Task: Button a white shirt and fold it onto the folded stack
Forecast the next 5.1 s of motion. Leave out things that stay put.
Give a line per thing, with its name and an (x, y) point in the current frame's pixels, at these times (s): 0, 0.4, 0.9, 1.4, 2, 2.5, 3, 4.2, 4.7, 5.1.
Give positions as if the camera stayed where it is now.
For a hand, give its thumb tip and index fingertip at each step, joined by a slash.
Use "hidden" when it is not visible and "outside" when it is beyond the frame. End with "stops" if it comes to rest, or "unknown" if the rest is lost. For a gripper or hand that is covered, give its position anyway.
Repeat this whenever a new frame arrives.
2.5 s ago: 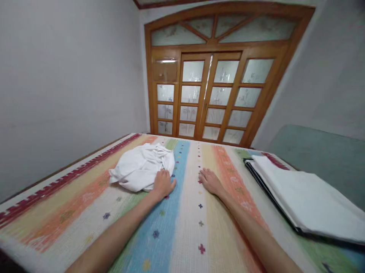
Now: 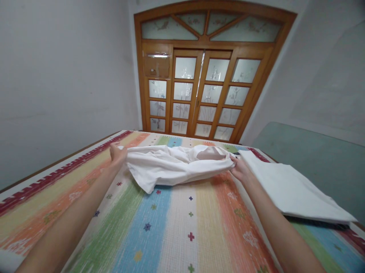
white button-up shirt: (177, 165) (177, 173) (176, 175) (169, 170) (175, 174) (175, 173) (175, 168) (177, 173) (174, 174) (184, 186)
left hand: (126, 147)/(121, 141) (168, 167)/(165, 164) (162, 161)/(157, 166) (111, 143)/(104, 151) (173, 187)/(173, 172) (150, 184)/(150, 187) (137, 164)/(140, 164) unknown
right hand: (227, 155)/(228, 156) (216, 177)/(216, 175) (201, 179)/(200, 174) (235, 164)/(234, 159) (209, 162)/(206, 163) (255, 147)/(254, 145) (260, 153)/(259, 148) (204, 202)/(200, 202) (197, 200)/(182, 189) (203, 242)/(197, 222)

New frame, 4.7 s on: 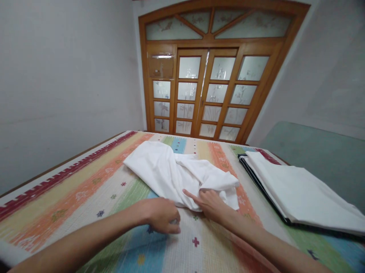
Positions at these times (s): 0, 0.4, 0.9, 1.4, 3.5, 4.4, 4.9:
white button-up shirt: (178, 176) (188, 188) (184, 194) (178, 189) (190, 199) stops
left hand: (180, 233)/(176, 226) (180, 183)/(182, 181) (163, 170)/(158, 169) (122, 192)/(114, 195) (177, 156)/(174, 157) (172, 152)/(169, 151) (173, 146)/(172, 152)
right hand: (202, 203)/(186, 191) (208, 248)/(202, 226) (183, 178)/(181, 168) (210, 164)/(210, 159) (185, 164)/(183, 168) (189, 161)/(192, 158) (187, 159)/(195, 152)

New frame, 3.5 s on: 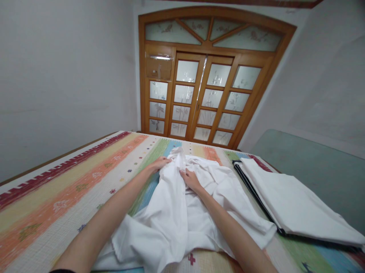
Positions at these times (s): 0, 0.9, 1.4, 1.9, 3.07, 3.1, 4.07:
white button-up shirt: (185, 209) (184, 209) (184, 208) (184, 207) (184, 205) (183, 205) (181, 195)
left hand: (173, 162)/(170, 162) (168, 158)/(165, 156) (169, 151)/(168, 157) (160, 161)/(157, 160) (173, 148)/(162, 156) (173, 149)/(163, 157) (153, 153)/(150, 144)
right hand: (181, 170)/(179, 174) (185, 166)/(188, 163) (183, 165)/(191, 157) (190, 165)/(196, 158) (184, 156)/(180, 150) (183, 156)/(179, 152) (211, 149)/(209, 149)

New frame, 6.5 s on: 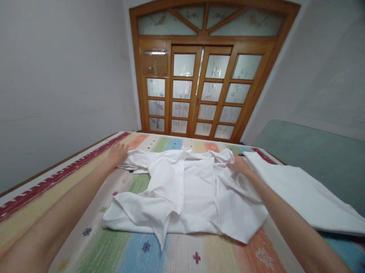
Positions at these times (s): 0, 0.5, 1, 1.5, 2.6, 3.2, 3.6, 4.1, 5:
white button-up shirt: (188, 190) (188, 189) (186, 171) (189, 172) (196, 184) (196, 191) (196, 195) (180, 188) (181, 199)
left hand: (127, 152)/(128, 148) (162, 187)/(164, 180) (165, 169)/(161, 162) (142, 192)/(141, 180) (125, 190)/(125, 185) (122, 205)/(131, 195) (148, 215)/(146, 219) (166, 226)/(157, 226) (205, 188)/(199, 189)
right hand: (228, 163)/(231, 156) (229, 195)/(232, 185) (219, 176)/(221, 172) (245, 192)/(247, 194) (269, 225)/(264, 208) unknown

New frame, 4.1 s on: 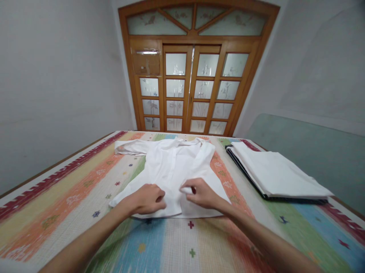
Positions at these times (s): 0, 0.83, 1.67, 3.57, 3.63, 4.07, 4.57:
white button-up shirt: (176, 173) (177, 183) (176, 181) (178, 184) (176, 181) stops
left hand: (165, 203)/(158, 205) (198, 174)/(193, 175) (194, 174)/(188, 175) (192, 176)/(189, 177) (192, 176)/(188, 177) (186, 169)/(183, 172) (176, 164)/(182, 162)
right hand: (191, 195)/(183, 192) (188, 217)/(189, 219) (205, 148)/(209, 144) (203, 149)/(204, 147) unknown

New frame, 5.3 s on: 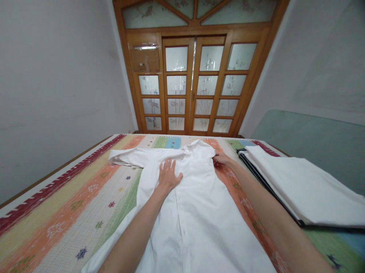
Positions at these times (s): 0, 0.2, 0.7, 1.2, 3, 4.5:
right hand: (210, 161)/(213, 160) (207, 148)/(210, 149) (210, 145)/(212, 148) (217, 151)/(216, 149) (238, 131)/(244, 135) unknown

